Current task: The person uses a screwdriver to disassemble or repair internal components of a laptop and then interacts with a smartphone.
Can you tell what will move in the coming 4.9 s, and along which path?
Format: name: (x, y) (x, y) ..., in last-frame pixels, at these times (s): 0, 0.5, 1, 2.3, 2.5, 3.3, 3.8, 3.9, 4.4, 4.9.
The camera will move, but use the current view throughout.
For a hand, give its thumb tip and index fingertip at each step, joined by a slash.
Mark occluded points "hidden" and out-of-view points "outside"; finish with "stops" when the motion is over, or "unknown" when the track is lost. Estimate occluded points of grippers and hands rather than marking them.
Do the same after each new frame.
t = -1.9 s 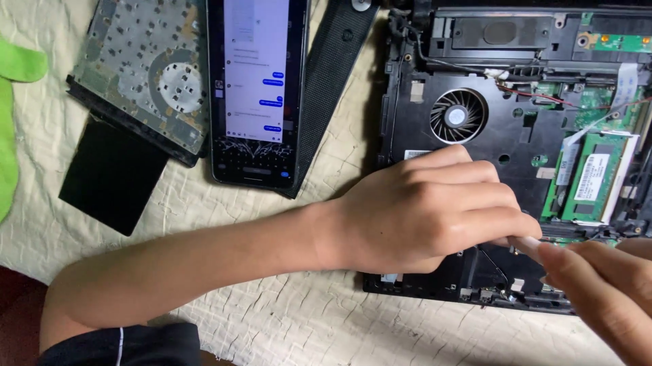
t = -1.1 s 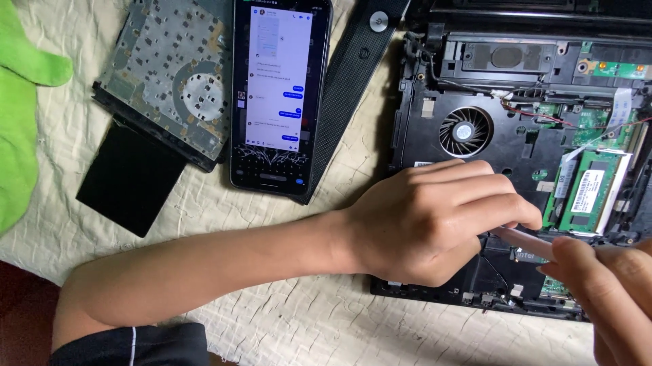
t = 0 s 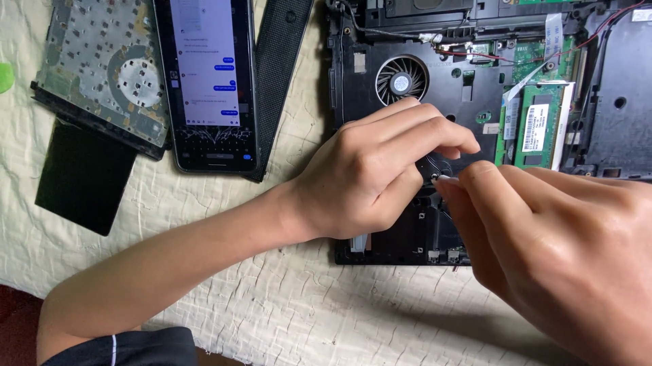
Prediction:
left hand: (403, 153)/(465, 152) (430, 140)/(463, 149) (403, 152)/(461, 145) (419, 139)/(454, 149) (407, 142)/(458, 151) (402, 144)/(455, 154) (436, 140)/(460, 153) (412, 143)/(459, 155) (431, 137)/(460, 155) (420, 135)/(464, 152)
right hand: (453, 174)/(497, 218) (450, 167)/(463, 196) (425, 177)/(476, 193) (469, 180)/(423, 174) (432, 195)/(462, 169) (429, 194)/(463, 175) (456, 168)/(432, 156) (454, 173)/(438, 165) (426, 196)/(451, 172) (437, 198)/(456, 178)

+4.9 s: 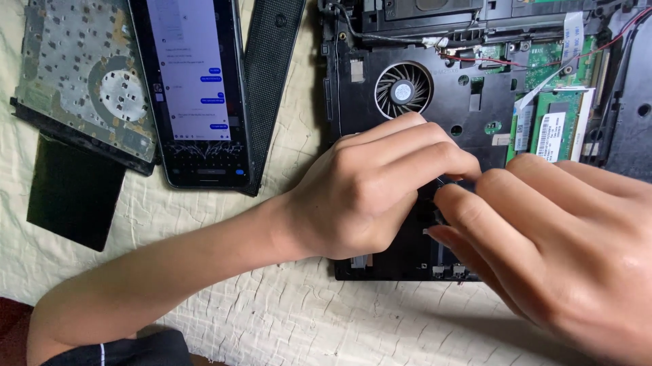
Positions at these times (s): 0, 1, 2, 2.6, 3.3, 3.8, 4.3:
small white-handled screwdriver: hidden hidden hidden (483, 216) (485, 233) (476, 231) (466, 233)
left hand: (420, 156)/(468, 176) (412, 165)/(469, 180) (452, 184)/(484, 219) (437, 187)/(472, 209) (484, 210)/(486, 214) (462, 216)/(486, 225) (468, 214)/(470, 229)
right hand: (438, 222)/(459, 198) (495, 208)/(467, 210) unknown

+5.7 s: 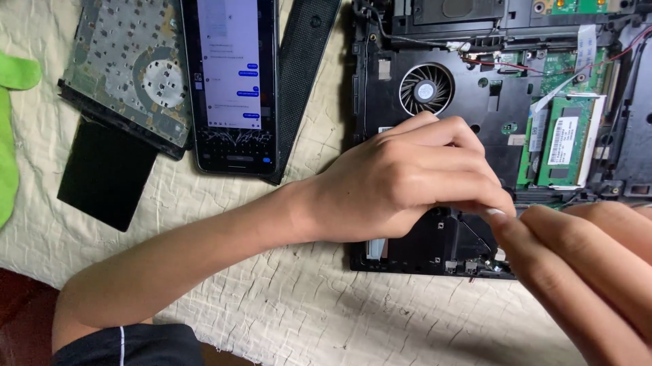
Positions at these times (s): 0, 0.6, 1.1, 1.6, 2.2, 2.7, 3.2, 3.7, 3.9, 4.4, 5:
small white-handled screwdriver: (495, 213) (485, 206) (476, 199) (478, 201) hidden hidden (465, 190) (477, 220) (479, 218) (483, 214) (489, 208)
left hand: (470, 177)/(497, 208) (491, 207)/(495, 195) (490, 208)/(491, 191) (481, 193)/(483, 194) (479, 182)/(487, 177) (486, 195)/(488, 182) (456, 169)/(486, 172) (488, 193)/(495, 174) (467, 175)/(490, 171) (483, 185)/(490, 173) (477, 177)/(491, 180)
right hand: (504, 244)/(524, 217) (489, 220)/(504, 209) (492, 221)/(489, 205) (486, 207)/(505, 215) (521, 195)/(487, 215) (459, 217)/(476, 201) (495, 200)/(441, 188) (462, 210)/(438, 194) (459, 205)/(460, 208) (491, 197)/(461, 188) (483, 203)/(457, 202)

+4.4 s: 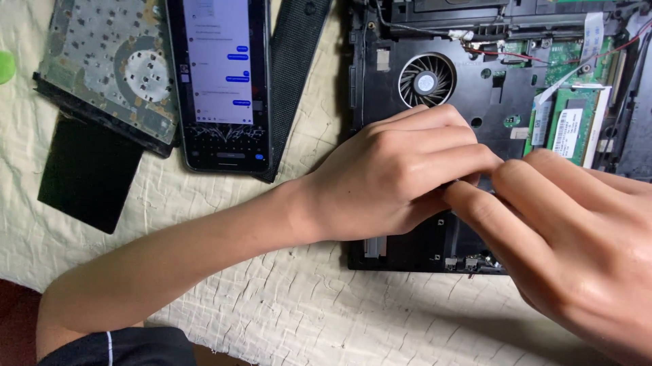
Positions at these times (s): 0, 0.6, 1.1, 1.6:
left hand: (485, 180)/(493, 167) (480, 171)/(494, 174) (491, 191)/(495, 175) (460, 161)/(493, 162)
right hand: (494, 192)/(462, 182) (485, 198)/(457, 197) (467, 209)/(431, 190) (517, 194)/(433, 178)

